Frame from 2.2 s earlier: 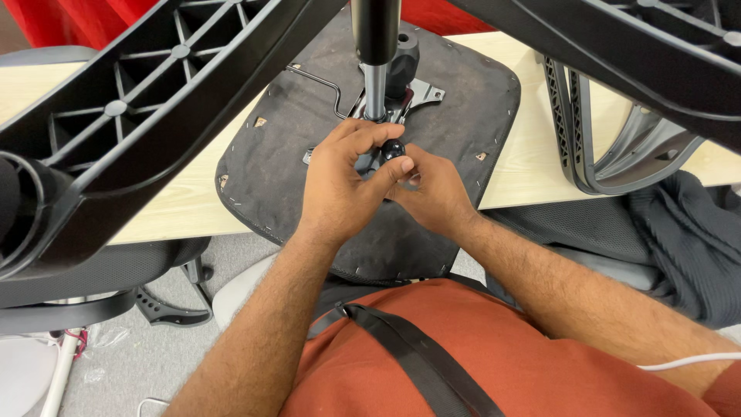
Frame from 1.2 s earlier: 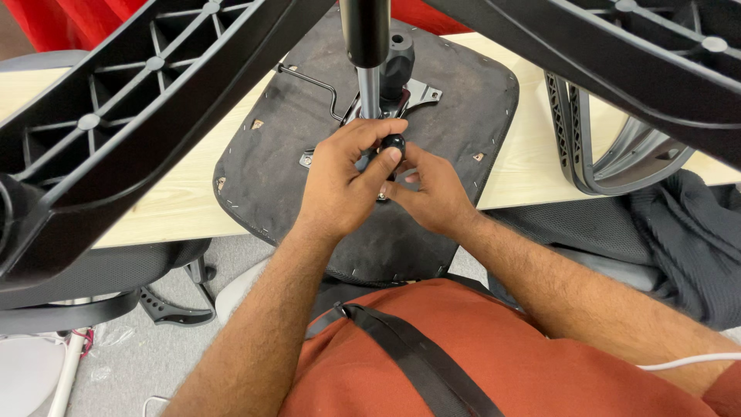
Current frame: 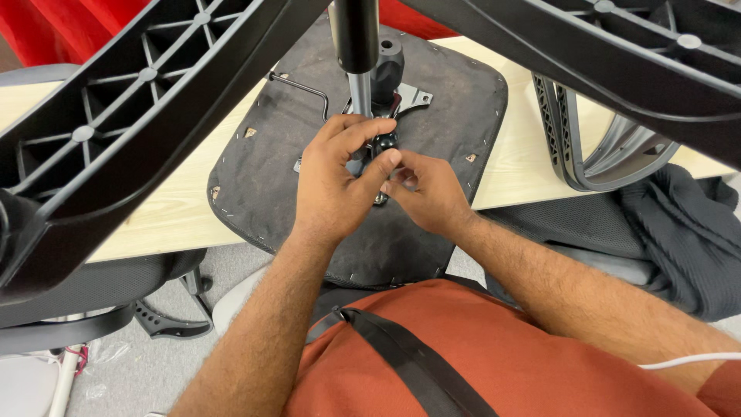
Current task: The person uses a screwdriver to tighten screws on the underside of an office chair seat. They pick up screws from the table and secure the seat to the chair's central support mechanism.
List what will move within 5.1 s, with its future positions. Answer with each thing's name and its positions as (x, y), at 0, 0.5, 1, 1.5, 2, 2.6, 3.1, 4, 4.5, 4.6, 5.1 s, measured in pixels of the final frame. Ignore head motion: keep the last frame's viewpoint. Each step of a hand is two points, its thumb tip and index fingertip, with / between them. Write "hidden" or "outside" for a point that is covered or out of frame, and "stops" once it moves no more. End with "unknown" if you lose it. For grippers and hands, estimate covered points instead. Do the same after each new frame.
left hand: (393, 158)/(389, 127) (390, 154)/(384, 132) (408, 163)/(400, 141) (399, 159)/(401, 131) (400, 158)/(396, 133) (400, 163)/(394, 133) (386, 158)/(392, 132) (385, 158)/(396, 136) (397, 161)/(399, 132) (392, 156)/(390, 125) (377, 153)/(391, 129)
right hand: (384, 185)/(387, 172) (374, 188)/(376, 169) (374, 193)/(388, 180) (379, 189)/(380, 177) (371, 190)/(378, 167) (375, 187)/(379, 171) (375, 189)/(372, 169) (377, 191)/(375, 176) (371, 194)/(380, 168) (373, 198)/(380, 166) (386, 178)/(370, 163)

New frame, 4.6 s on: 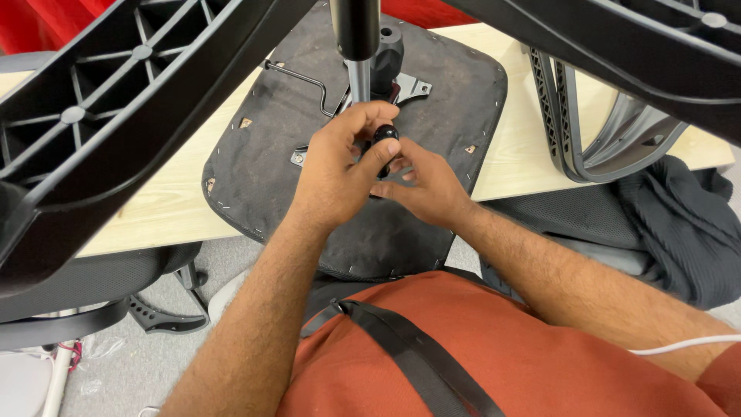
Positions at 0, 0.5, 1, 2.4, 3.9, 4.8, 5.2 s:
black-handled screwdriver: (384, 141) (383, 143) (379, 148) (393, 145) (385, 146) (394, 140) (401, 143)
left hand: (394, 144)/(393, 113) (380, 141)/(394, 116) (403, 150)/(397, 127) (393, 140)/(407, 117) (386, 134)/(403, 112) (407, 147)/(411, 120) (410, 142)/(423, 125)
right hand: (374, 189)/(381, 156) (388, 169)/(371, 154) (381, 172)/(379, 158) (377, 177)/(377, 165) (380, 173)/(375, 159) stops

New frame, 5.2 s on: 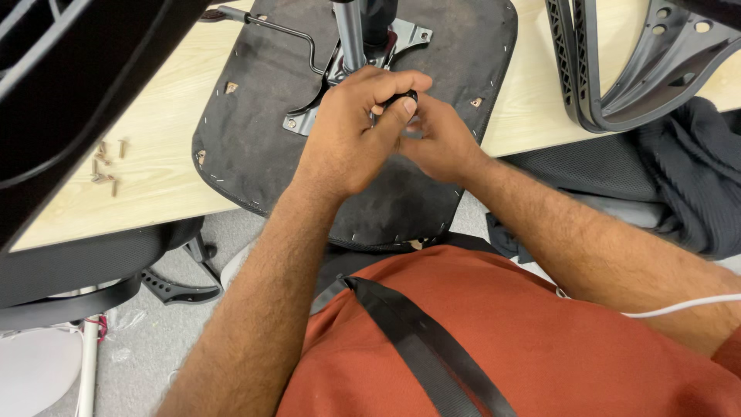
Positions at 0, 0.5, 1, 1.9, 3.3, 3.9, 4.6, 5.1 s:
black-handled screwdriver: (403, 102) (395, 96) (393, 96) (379, 111) (395, 102) (405, 107) (401, 98) (414, 103)
left hand: (412, 100)/(426, 78) (415, 86)/(412, 57) (423, 103)/(418, 69) (394, 140)/(387, 125) (391, 135)/(384, 111) (403, 139)/(397, 118) (406, 142)/(396, 116) (416, 137)/(401, 119)
right hand: (383, 135)/(379, 111) (380, 141)/(376, 126) (376, 141)/(385, 119) (375, 132)/(360, 89) (375, 133)/(391, 81) (376, 154)/(347, 63) (398, 113)/(391, 75) (381, 131)/(414, 99)

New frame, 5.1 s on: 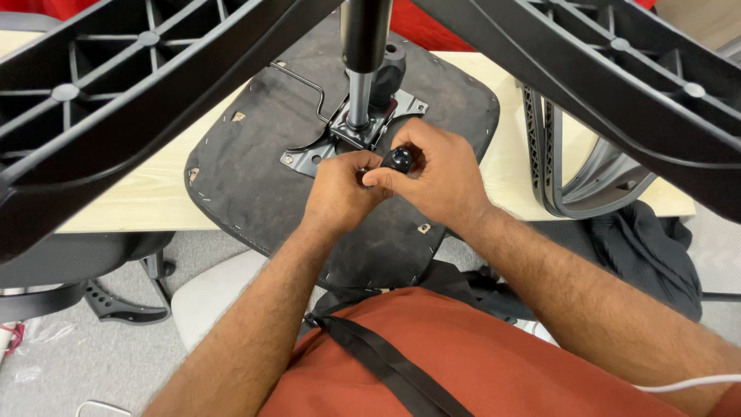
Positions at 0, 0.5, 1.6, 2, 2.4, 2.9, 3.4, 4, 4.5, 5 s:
black-handled screwdriver: (398, 161) (378, 154) (394, 162) (391, 171) (380, 167) (384, 176) (377, 159) (382, 158) (387, 153) (391, 155)
left hand: (396, 189)/(385, 172) (379, 184)/(381, 168) (393, 187)/(394, 168) (388, 190)/(382, 176) (384, 188)/(384, 175) (377, 195)/(376, 177) (371, 198)/(369, 174) (404, 167)/(395, 141) (396, 162)/(408, 139) (407, 164)/(411, 135)
right hand: (368, 181)/(399, 159) (377, 173)/(364, 135) (382, 179)/(383, 149) (364, 185)/(384, 162) (383, 184)/(362, 155) (354, 196)/(373, 165) (370, 183)/(370, 148) (371, 189)/(364, 177) (375, 187)/(366, 174) (378, 184)/(378, 185)

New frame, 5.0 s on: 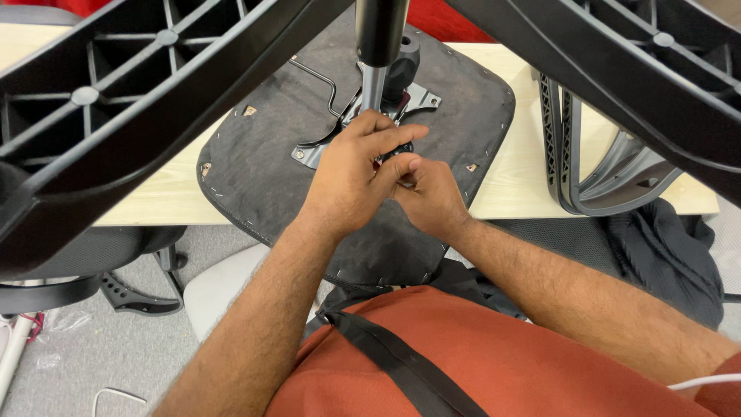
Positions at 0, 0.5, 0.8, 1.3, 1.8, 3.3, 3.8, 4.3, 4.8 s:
black-handled screwdriver: (399, 152) (415, 166) (391, 154) (404, 173) (384, 164) (398, 152) (417, 152) (412, 158) (402, 149)
left hand: (416, 162)/(421, 131) (415, 164)/(434, 149) (409, 158)/(414, 141) (409, 151)/(428, 139) (396, 139)/(415, 125) (421, 157)/(427, 138) (418, 153)/(437, 139) (412, 150)/(433, 136) (418, 155)/(426, 139)
right hand: (387, 181)/(386, 182) (390, 181)/(395, 176) (384, 183)/(375, 164) (386, 177)/(386, 171) (386, 179)/(375, 165) (385, 181)/(388, 178) (387, 180)/(380, 172) (382, 171)/(389, 171) (385, 179)/(378, 167)

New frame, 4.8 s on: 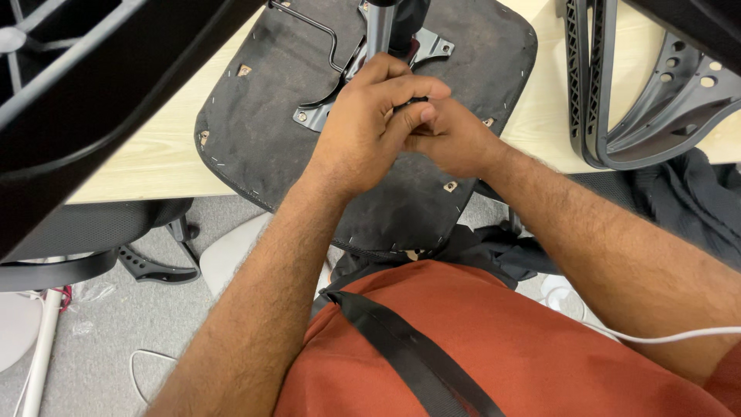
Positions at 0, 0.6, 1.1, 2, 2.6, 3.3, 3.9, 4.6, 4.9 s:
black-handled screwdriver: (413, 105) (413, 108) (409, 105) (422, 112) (402, 107) (406, 115) (399, 116) (409, 117) (405, 120)
left hand: (431, 109)/(441, 91) (433, 116)/(444, 93) (431, 110)/(437, 89) (412, 103)/(449, 92) (427, 113)/(433, 88) (416, 131)/(400, 111) (416, 161)/(392, 127) (409, 150)/(408, 127) (416, 150)/(401, 124)
right hand: (395, 141)/(388, 128) (392, 136)/(392, 111) (400, 134)/(406, 136) (402, 137)/(399, 133) (394, 141)/(396, 140) (399, 137)/(385, 74) (399, 134)/(374, 79) (406, 133)/(389, 97) (392, 145)/(397, 111)

